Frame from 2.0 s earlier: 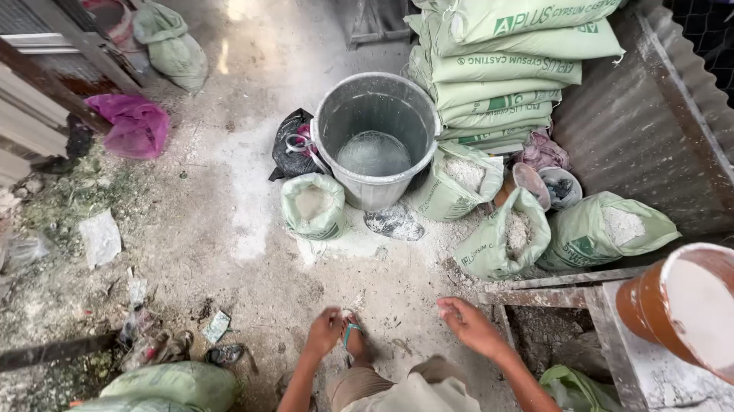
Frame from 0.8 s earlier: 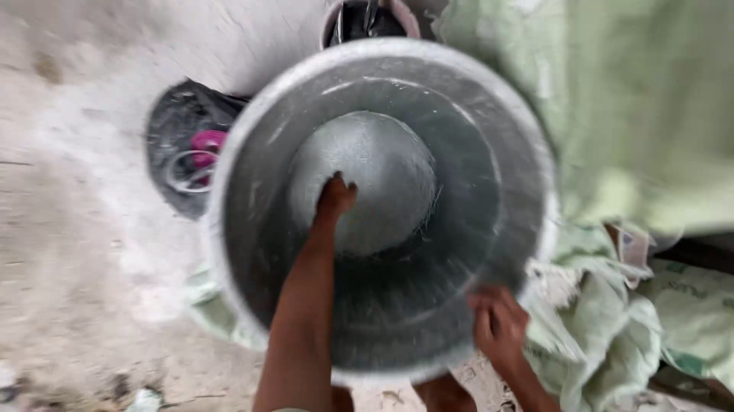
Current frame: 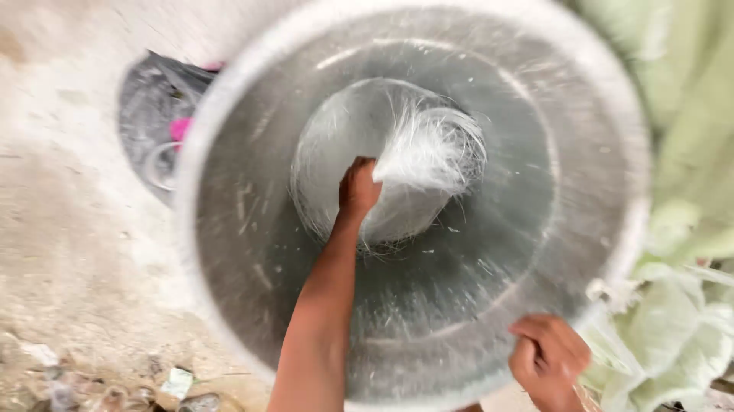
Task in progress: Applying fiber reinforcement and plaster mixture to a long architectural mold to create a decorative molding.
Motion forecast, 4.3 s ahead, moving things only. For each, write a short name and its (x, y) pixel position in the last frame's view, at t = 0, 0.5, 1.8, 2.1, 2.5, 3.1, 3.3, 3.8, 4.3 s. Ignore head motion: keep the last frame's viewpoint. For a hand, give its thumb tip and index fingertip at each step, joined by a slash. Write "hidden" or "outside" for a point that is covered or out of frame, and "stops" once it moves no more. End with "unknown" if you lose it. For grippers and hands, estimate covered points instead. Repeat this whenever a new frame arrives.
bundle of white fiberglass strands: (422, 154) (415, 239) (370, 319) (354, 296) (360, 313) (358, 374) (375, 365) (381, 337) (372, 312)
left hand: (377, 183)/(373, 164) (349, 271)/(345, 235) (289, 311)/(291, 266) (278, 312)/(303, 269) (329, 300)/(326, 264) (306, 388)/(278, 312) (355, 367)/(369, 333) (337, 311)/(362, 293) (365, 339)/(374, 282)
right hand: (535, 331)/(519, 328) (503, 317)/(497, 321) (482, 321)/(479, 313) (486, 320)/(487, 321) (492, 319)/(490, 322) (491, 314)/(490, 314) (493, 307)/(487, 313) (498, 313)/(492, 319) (500, 313)/(490, 321)

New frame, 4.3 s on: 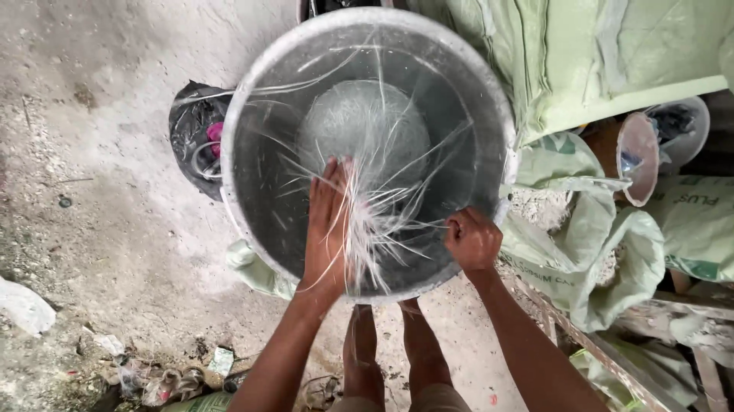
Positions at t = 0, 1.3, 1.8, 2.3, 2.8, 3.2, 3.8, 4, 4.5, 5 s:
bundle of white fiberglass strands: (369, 217) (359, 135) (359, 135) (357, 141) (378, 170) (330, 201) hidden hidden hidden hidden
left hand: (360, 205)/(357, 163) (378, 181)/(366, 139) (388, 154)/(344, 142) (342, 148)/(339, 135) (372, 178)/(378, 160) (393, 188)/(389, 160) (556, 296)/(635, 297) (665, 325)/outside (686, 411)/(618, 128) (634, 293)/(646, 236)
right hand: (459, 215)/(453, 222) (465, 216)/(456, 221) (485, 243)/(475, 243) (485, 243)/(473, 244) (461, 229)/(451, 232) (380, 273)/(337, 196) (476, 256)/(468, 145) (475, 211)/(480, 146) (573, 139)/(574, 71) unknown

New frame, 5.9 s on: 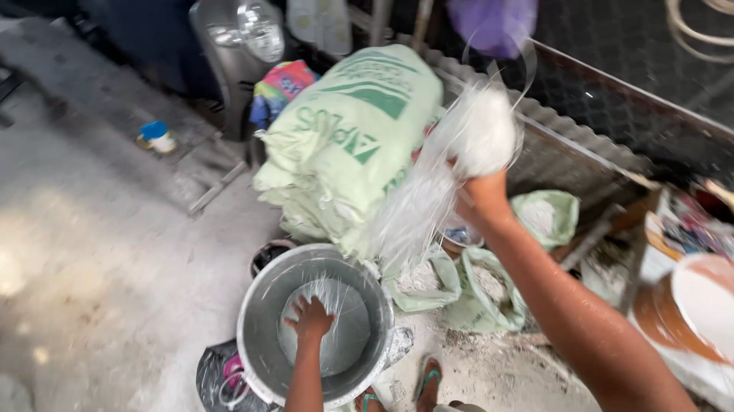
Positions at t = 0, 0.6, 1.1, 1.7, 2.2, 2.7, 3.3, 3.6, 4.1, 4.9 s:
bundle of white fiberglass strands: (453, 154) outside outside outside outside outside outside outside outside outside
left hand: (334, 312)/(313, 296) outside outside outside outside outside outside (700, 374)/(683, 370) outside outside
right hand: (441, 153)/(450, 121) (675, 411)/(688, 389) outside outside outside outside outside outside outside outside

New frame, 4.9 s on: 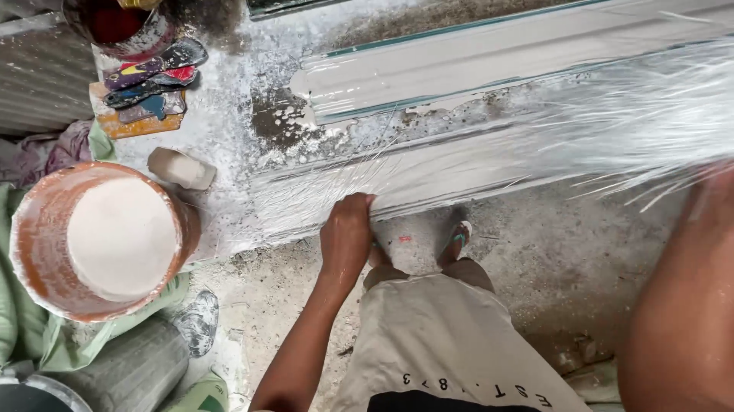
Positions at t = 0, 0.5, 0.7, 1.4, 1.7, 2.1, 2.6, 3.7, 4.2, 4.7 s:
bundle of white fiberglass strands: (654, 132) outside outside outside outside outside outside outside outside outside
left hand: (362, 215)/(365, 206) (435, 212)/(446, 202) (412, 207)/(398, 201) (498, 177)/(470, 166) (551, 192)/(548, 186) (565, 179)/(539, 161) (533, 175)/(509, 158) (574, 169)/(561, 167) (667, 144)/(656, 150) outside
right hand: (660, 141)/(660, 98) (666, 100)/(710, 62) (697, 99)/(727, 70) outside outside outside outside outside outside outside

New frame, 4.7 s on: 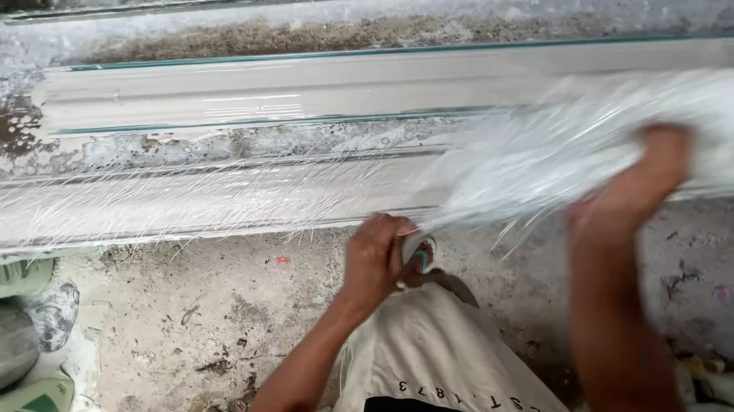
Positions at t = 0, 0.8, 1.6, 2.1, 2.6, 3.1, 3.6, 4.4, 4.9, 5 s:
bundle of white fiberglass strands: (596, 143) (721, 142) outside outside outside outside outside outside outside outside
left hand: (401, 233)/(407, 223) (397, 212)/(383, 201) (497, 204)/(478, 189) (507, 202)/(485, 191) (531, 203)/(517, 201) (582, 201)/(580, 200) (727, 214)/(716, 209) (610, 200)/(606, 189) (680, 196)/(674, 194) (662, 191)/(652, 188)
right hand: (642, 146)/(623, 149) outside outside outside unknown

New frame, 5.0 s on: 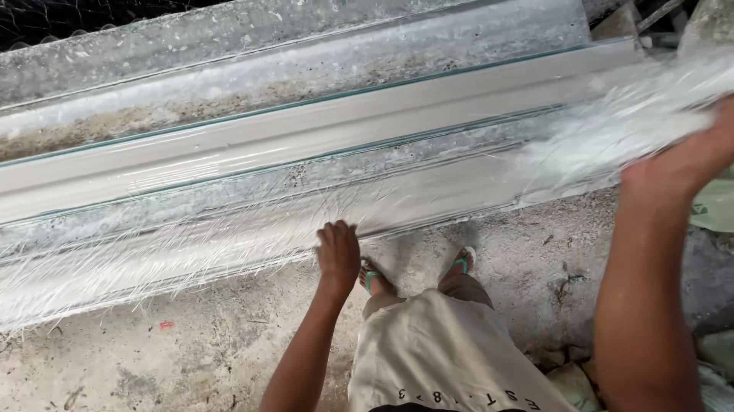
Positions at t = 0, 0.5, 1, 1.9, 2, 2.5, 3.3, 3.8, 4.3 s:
bundle of white fiberglass strands: (637, 120) (680, 90) (679, 83) outside (696, 119) outside (731, 106) outside outside
left hand: (356, 226)/(354, 223) (378, 222)/(382, 215) (491, 218)/(487, 215) (459, 201)/(441, 199) (523, 201)/(512, 186) (480, 195)/(464, 187) (654, 172)/(625, 159) (557, 185)/(537, 181) (612, 163)/(601, 171)
right hand: (726, 108)/(692, 81) outside (724, 65)/(695, 60) outside (733, 107)/(712, 92) outside outside outside outside

